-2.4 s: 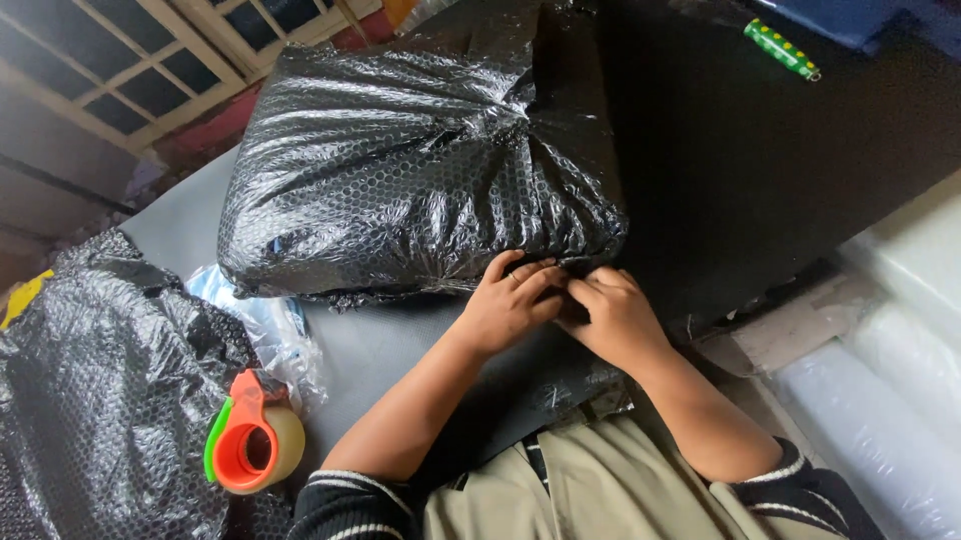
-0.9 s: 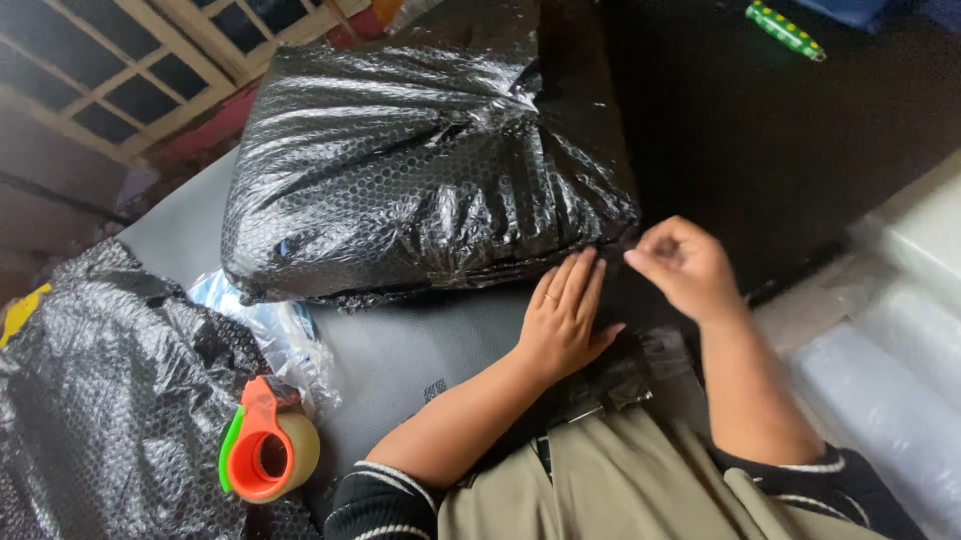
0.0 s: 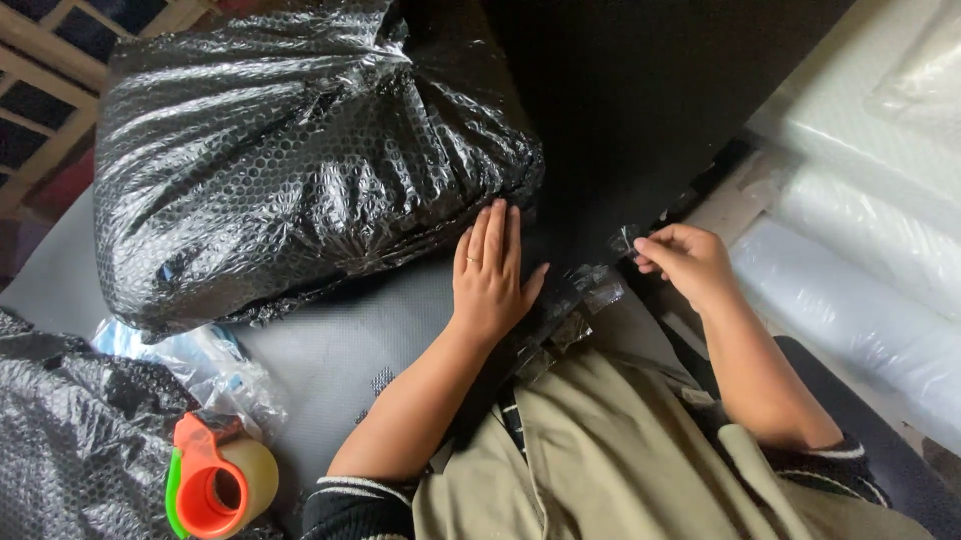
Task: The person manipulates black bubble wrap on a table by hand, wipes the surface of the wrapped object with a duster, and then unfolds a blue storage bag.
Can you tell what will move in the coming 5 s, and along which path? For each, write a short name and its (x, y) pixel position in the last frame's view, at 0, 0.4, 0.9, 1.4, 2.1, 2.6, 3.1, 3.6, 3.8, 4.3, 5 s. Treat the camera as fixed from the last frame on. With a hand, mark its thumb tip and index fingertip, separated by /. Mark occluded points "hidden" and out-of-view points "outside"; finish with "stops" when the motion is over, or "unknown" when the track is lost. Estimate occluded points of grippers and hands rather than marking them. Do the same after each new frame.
package wrapped in black bubble wrap: (315, 162) (319, 162) (319, 153) (318, 146) (317, 143) (307, 141) (318, 138) (351, 185) (371, 171) (394, 156) (366, 165)
piece of clear tape: (626, 241) (630, 238) (588, 282) (528, 252) (444, 211) hidden hidden hidden hidden hidden hidden
left hand: (545, 261)/(516, 211) (558, 267)/(516, 210) (565, 272)/(516, 207) (561, 276)/(523, 231) (559, 275)/(522, 232) (526, 263)/(514, 234) (527, 246)/(490, 185) (520, 365)/(447, 303) (538, 338)/(465, 287) (419, 365)/(396, 306) (389, 342)/(358, 292)
right hand: (637, 242)/(641, 249) (646, 247)/(648, 244) (608, 258)/(627, 262) (476, 207)/(490, 212) (468, 212)/(464, 217) (478, 211)/(463, 188) (500, 160)/(496, 101) (501, 174)/(499, 146) (472, 16)/outside (531, 91)/(560, 83) (453, 343)/(418, 316)

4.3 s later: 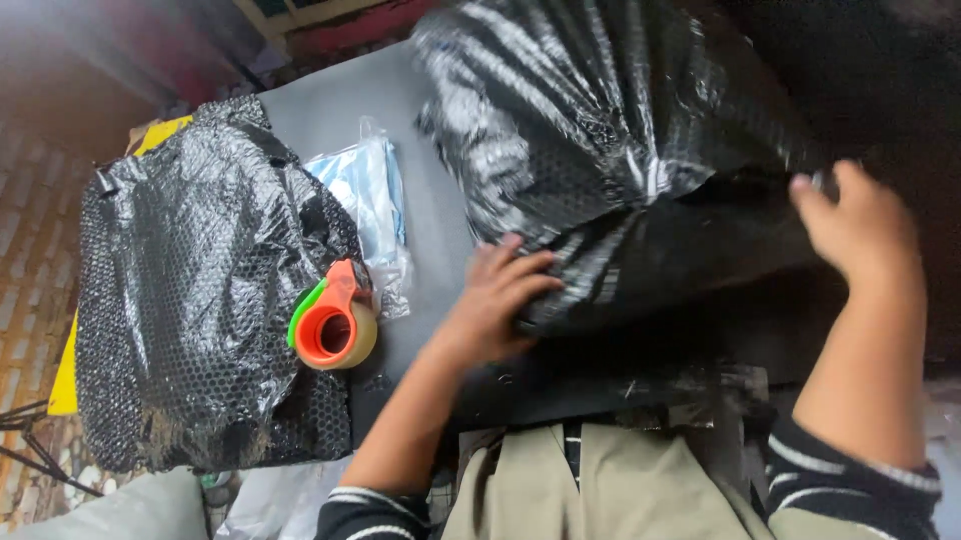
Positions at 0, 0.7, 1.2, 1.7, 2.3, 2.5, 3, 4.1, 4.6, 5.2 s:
package wrapped in black bubble wrap: (623, 165) (605, 159) (579, 150) (568, 150) (568, 148) (568, 147) (572, 141) (558, 147) (567, 144) (577, 144)
piece of clear tape: (743, 387) (743, 387) (743, 387) (743, 387) (743, 387) (743, 387) (743, 387) (723, 374) (555, 266) (566, 236)
left hand: (531, 342)/(554, 284) (518, 307)/(533, 254) (480, 275)/(481, 226) (577, 329)/(568, 263) (548, 266)/(547, 263) (544, 257)/(547, 255) (546, 232)/(539, 226) (542, 231)/(532, 227) stops
right hand: (798, 182)/(827, 191) (597, 344)/(585, 303) (682, 302)/(678, 280) (606, 288)/(609, 258) (611, 238)/(617, 261) (611, 219)/(614, 240) (631, 224)/(638, 219) (740, 395)/(751, 402) (564, 273)/(570, 265) (591, 232)/(608, 239)

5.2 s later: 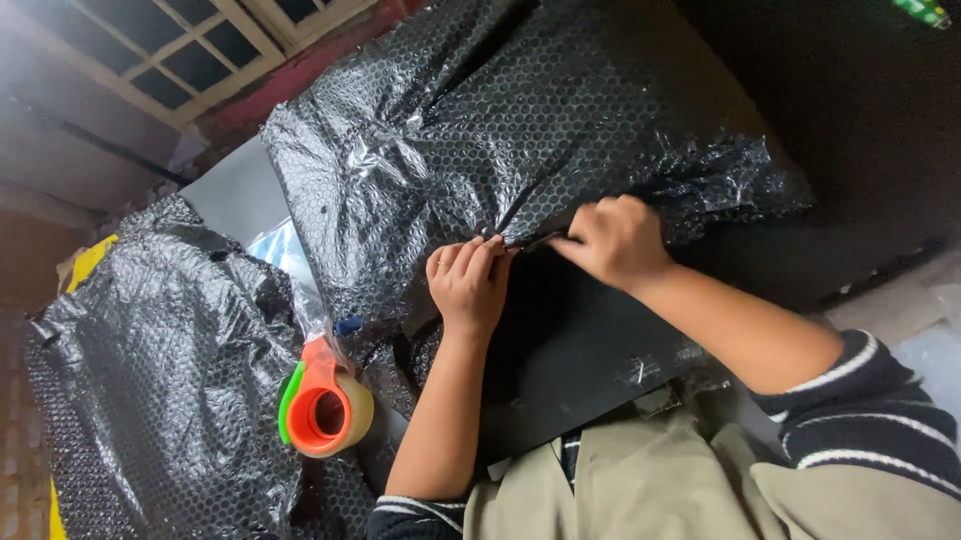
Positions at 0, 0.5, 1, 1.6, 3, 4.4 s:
package wrapped in black bubble wrap: (518, 150) (527, 130) (535, 115) (540, 132) (532, 119) (530, 82)
left hand: (508, 245)/(500, 243) (516, 253)/(501, 249) (416, 317)/(395, 299) (420, 348)/(423, 335) (454, 334)/(449, 348) (468, 347)/(463, 342)
right hand: (560, 232)/(579, 234) (540, 250)/(524, 244) (588, 182)/(588, 165) (610, 167)/(604, 169) (553, 288)/(522, 269) (526, 297)/(520, 294)

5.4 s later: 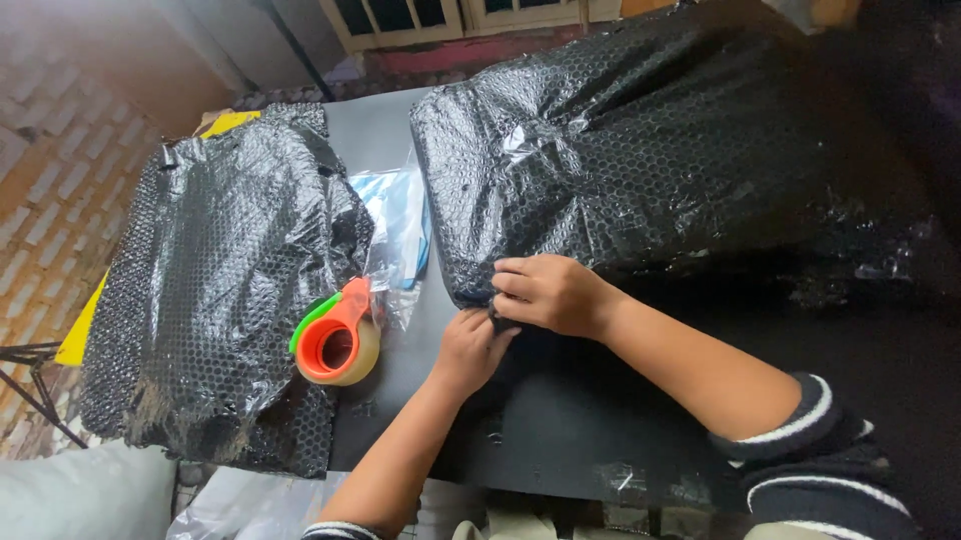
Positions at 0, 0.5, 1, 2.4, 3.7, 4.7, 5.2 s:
package wrapped in black bubble wrap: (653, 168) (660, 163) (662, 169) (624, 214) (641, 189) (654, 174) (619, 174)
piece of clear tape: (684, 502) (684, 502) (684, 502) (692, 522) (502, 279) hidden hidden
left hand: (514, 327)/(506, 319) (487, 299)/(475, 286) (483, 280)/(471, 279) (487, 286)/(485, 280) (488, 287)/(483, 282) (501, 295)/(493, 263) (454, 285)/(453, 260)
right hand: (494, 298)/(500, 299) (480, 276)/(490, 275) (546, 230)/(556, 226) (707, 521)/(706, 521) (512, 282)/(532, 280) (654, 193)/(654, 171) (838, 239)/(837, 266)

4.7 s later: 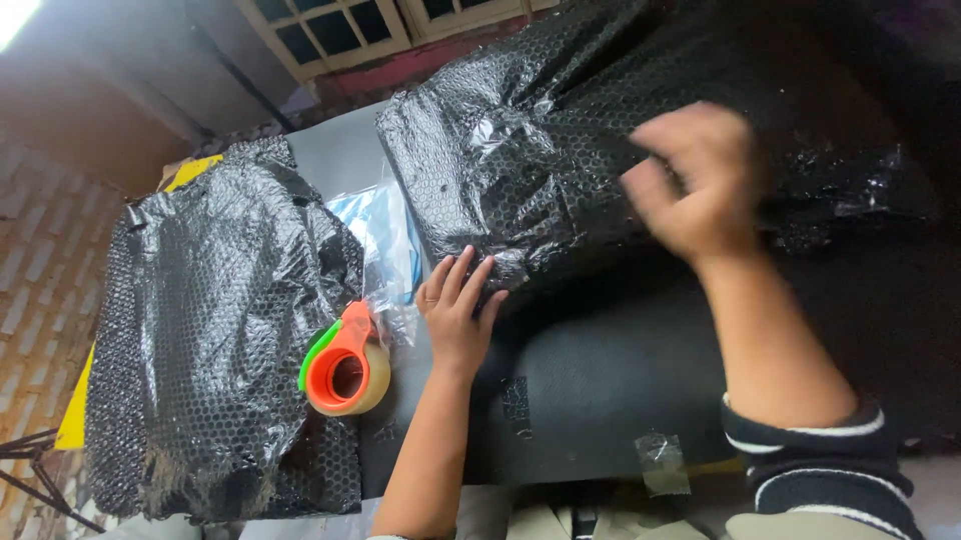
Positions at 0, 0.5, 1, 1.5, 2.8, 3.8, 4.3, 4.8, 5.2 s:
package wrapped in black bubble wrap: (631, 143) (596, 149) (588, 213) (588, 197) (595, 183) stops
left hand: (502, 290)/(489, 261) (453, 289)/(447, 265) (492, 306)/(492, 285) (663, 379)/(704, 383) (700, 374)/(695, 369) (706, 317)/(711, 302) (706, 303)/(720, 295) (636, 310)/(635, 297) (685, 316)/(690, 302)
right hand: (636, 160)/(632, 138) (819, 173)/(822, 200) (770, 330)/(810, 320) (790, 360)/(798, 347) (741, 350)/(732, 344) (722, 317)/(737, 331) (705, 314)/(715, 309) (701, 326)/(709, 301) (703, 324)/(710, 300)

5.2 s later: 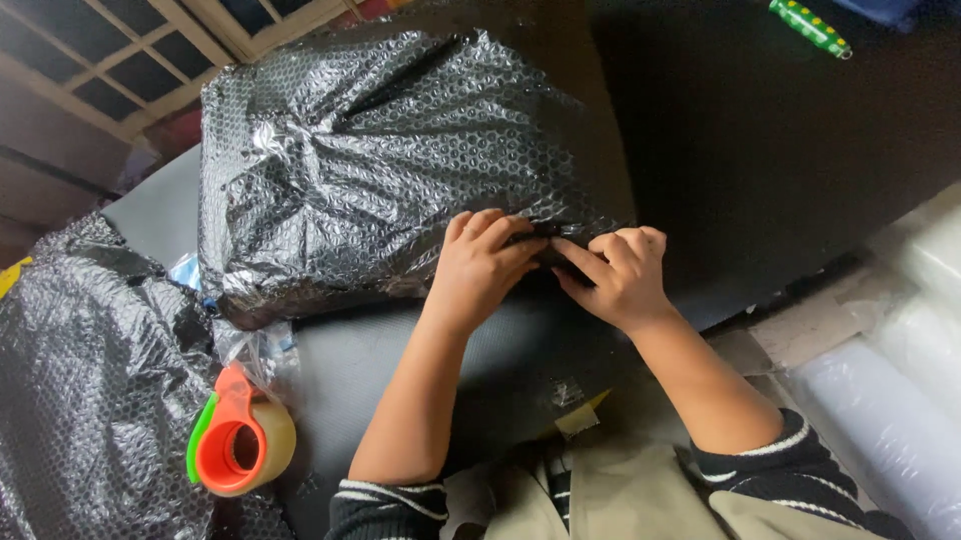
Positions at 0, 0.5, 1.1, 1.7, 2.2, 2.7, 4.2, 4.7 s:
package wrapped in black bubble wrap: (417, 165) (416, 175) (408, 180) (411, 171) (414, 169) (413, 175) (395, 157) (430, 175)
feather duster with green handle: (784, 9) (784, 9) (784, 9) (784, 9) (784, 9) (784, 9) outside (363, 104)
piece of clear tape: (571, 407) (571, 407) (561, 397) (565, 259) (553, 251) (547, 236) hidden hidden
left hand: (539, 263)/(538, 249) (543, 257)/(541, 238) (539, 260)/(540, 241) (535, 260)/(537, 239) (531, 259)/(537, 238) (535, 262)/(536, 239) (460, 236)/(428, 186) (271, 240)/(258, 233)
right hand: (559, 264)/(555, 241) (615, 378)/(620, 382) (572, 418)/(587, 434) (574, 282)/(576, 286) (551, 256)/(566, 256) (549, 251)/(542, 245) (734, 52)/(750, 57) (570, 101)/(566, 100)

